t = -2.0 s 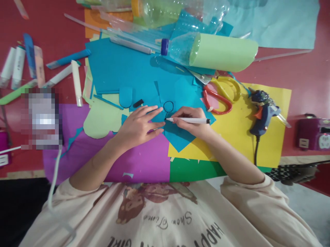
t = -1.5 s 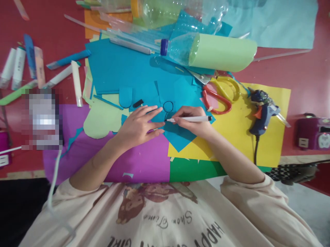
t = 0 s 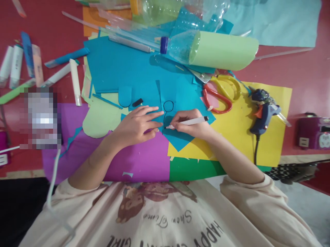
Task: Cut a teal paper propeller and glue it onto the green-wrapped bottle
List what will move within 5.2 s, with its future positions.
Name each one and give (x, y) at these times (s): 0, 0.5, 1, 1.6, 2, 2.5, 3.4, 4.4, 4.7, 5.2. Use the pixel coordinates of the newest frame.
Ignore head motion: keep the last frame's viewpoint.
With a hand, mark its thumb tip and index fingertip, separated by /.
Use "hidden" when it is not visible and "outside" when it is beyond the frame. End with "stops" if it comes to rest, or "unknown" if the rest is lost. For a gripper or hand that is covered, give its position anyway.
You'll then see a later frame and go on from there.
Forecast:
white marker pen: (188, 123) (188, 122) (189, 123) (190, 123) (194, 121) (200, 110) (191, 114) (195, 116) stops
teal paper strip with propeller drawing: (169, 106) (168, 107) (168, 107) (169, 106) (169, 106) (167, 106) (164, 105) (164, 106) (164, 106) (160, 100)
left hand: (156, 127)/(163, 126) (156, 127)/(162, 126) (157, 128)/(162, 127) (158, 128)/(162, 126) (158, 129)/(162, 126) (162, 133)/(168, 123) (162, 131)/(165, 123) (161, 130)/(165, 123) (161, 130)/(165, 122) (161, 127)/(163, 117)
right hand: (173, 126)/(171, 128) (173, 126)/(172, 129) (174, 128)/(174, 131) (176, 129)/(176, 133) (179, 127)/(179, 132) (191, 100)/(179, 104) (172, 114)/(172, 114) (177, 117)/(179, 119) (178, 117)/(181, 120) (176, 114)/(178, 116)

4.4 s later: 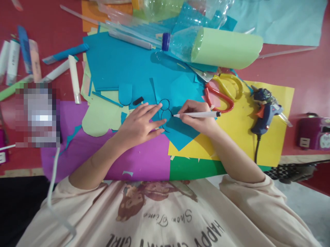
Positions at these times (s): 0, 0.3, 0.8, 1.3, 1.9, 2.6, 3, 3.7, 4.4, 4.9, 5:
white marker pen: (196, 115) (196, 114) (196, 114) (197, 113) (196, 115) (194, 118) (196, 117) (205, 106) (203, 106) (195, 115) (194, 116)
teal paper strip with propeller drawing: (164, 104) (165, 104) (160, 99) (160, 99) (160, 99) (161, 99) (161, 99) (166, 107) (170, 123) stops
left hand: (162, 129)/(165, 121) (162, 129)/(165, 121) (161, 126)/(163, 115) (161, 126)/(163, 116) (161, 127)/(164, 116) (162, 128)/(164, 115) (161, 128)/(164, 115) (163, 132)/(168, 116) (165, 139)/(170, 125) (165, 142)/(172, 128) (165, 142)/(172, 128)
right hand: (178, 115)/(180, 118) (179, 116)/(182, 119) (177, 113)/(179, 115) (179, 114)/(181, 117) (179, 119)/(182, 121) (179, 121)/(180, 125) (180, 120)/(182, 123) (185, 104)/(187, 107) (187, 101)/(183, 103) (173, 112)/(183, 117) (173, 113)/(183, 118)

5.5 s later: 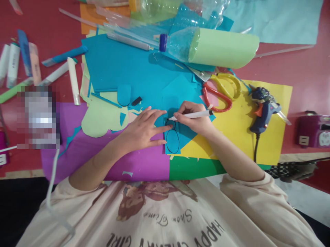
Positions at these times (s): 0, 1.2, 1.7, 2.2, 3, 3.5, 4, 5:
white marker pen: (191, 115) (189, 113) (188, 112) (187, 109) (187, 109) (188, 107) (191, 104) (199, 104)
right hand: (173, 114)/(180, 119) (169, 113)/(175, 116) (169, 113)/(174, 114) (170, 110)/(174, 109) (169, 109)/(173, 106) (172, 105)/(175, 105) (173, 100)/(179, 101) (183, 101)/(188, 104)

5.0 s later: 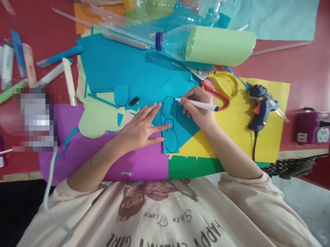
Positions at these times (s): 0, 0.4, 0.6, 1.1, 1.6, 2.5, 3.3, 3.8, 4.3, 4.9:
white marker pen: (196, 104) (202, 104) (197, 107) (198, 107) (196, 111) (194, 112) (181, 101) (177, 105) (175, 109) (175, 110)
black marker cap: (134, 102) (134, 102) (134, 102) (134, 102) (134, 102) (134, 102) (135, 104) (149, 110) (150, 112) (151, 114)
left hand: (162, 138)/(170, 126) (162, 138)/(168, 129) (163, 139)/(168, 128) (164, 138)/(169, 128) (163, 137)/(168, 127) (162, 137)/(168, 127) (138, 106)/(136, 102) (152, 112)/(150, 109) (154, 115)/(151, 110) (155, 115)/(152, 113)
right hand: (181, 100)/(186, 104) (184, 101)/(187, 104) (179, 102)/(183, 106) (179, 104)/(183, 109) (180, 114)/(182, 117) (177, 111)/(180, 116) (191, 89)/(175, 99) (184, 99)/(180, 104) (178, 107)/(175, 108) (177, 109)/(174, 111)

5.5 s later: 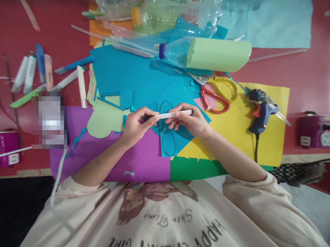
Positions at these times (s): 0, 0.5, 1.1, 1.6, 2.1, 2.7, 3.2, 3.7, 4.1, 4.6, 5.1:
white marker pen: (174, 115) (172, 118) (135, 78) stops
black marker cap: (150, 117) (142, 109) (132, 97) stops
teal paper strip with propeller drawing: (166, 128) (166, 128) (166, 130) (172, 124) (172, 126) (141, 103) (145, 109) (138, 108) (137, 113) (135, 115) (136, 118)
red and yellow scissors: (210, 87) (210, 87) (210, 87) (210, 87) (210, 87) (210, 87) (207, 85) (219, 75) (217, 126) (202, 148) (194, 143)
left hand: (160, 119)/(156, 119) (155, 118)/(159, 114) (152, 116)/(157, 109) (165, 132)/(160, 103) (169, 139)/(161, 139) (152, 115)/(144, 119) (156, 121)/(148, 131) (154, 110)/(153, 125) (159, 114)/(159, 127) (157, 117)/(154, 132) (159, 119)/(156, 132)
right hand: (173, 114)/(170, 116) (171, 117)/(169, 118) (168, 120)/(166, 102) (176, 112)/(175, 109) (175, 115)/(174, 113) (213, 93)/(215, 81) (211, 98)/(208, 78) (207, 102)/(211, 81) (236, 134)/(202, 135) (210, 160)/(193, 155) (200, 149)/(189, 154)

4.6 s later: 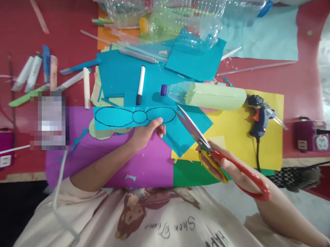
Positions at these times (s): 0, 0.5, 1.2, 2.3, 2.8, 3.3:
teal paper strip with propeller drawing: (139, 117) (141, 119) (141, 120) (139, 108) stops
red and yellow scissors: (209, 149) (200, 144) stops
left hand: (163, 118)/(159, 133) (164, 120)/(160, 134) (164, 120)/(160, 135) (161, 117)/(159, 125) stops
right hand: (218, 161)/(198, 157) (207, 150)/(194, 156) (207, 151)/(195, 157) (209, 152)/(191, 152) (217, 154)/(192, 158) (212, 154)/(189, 152)

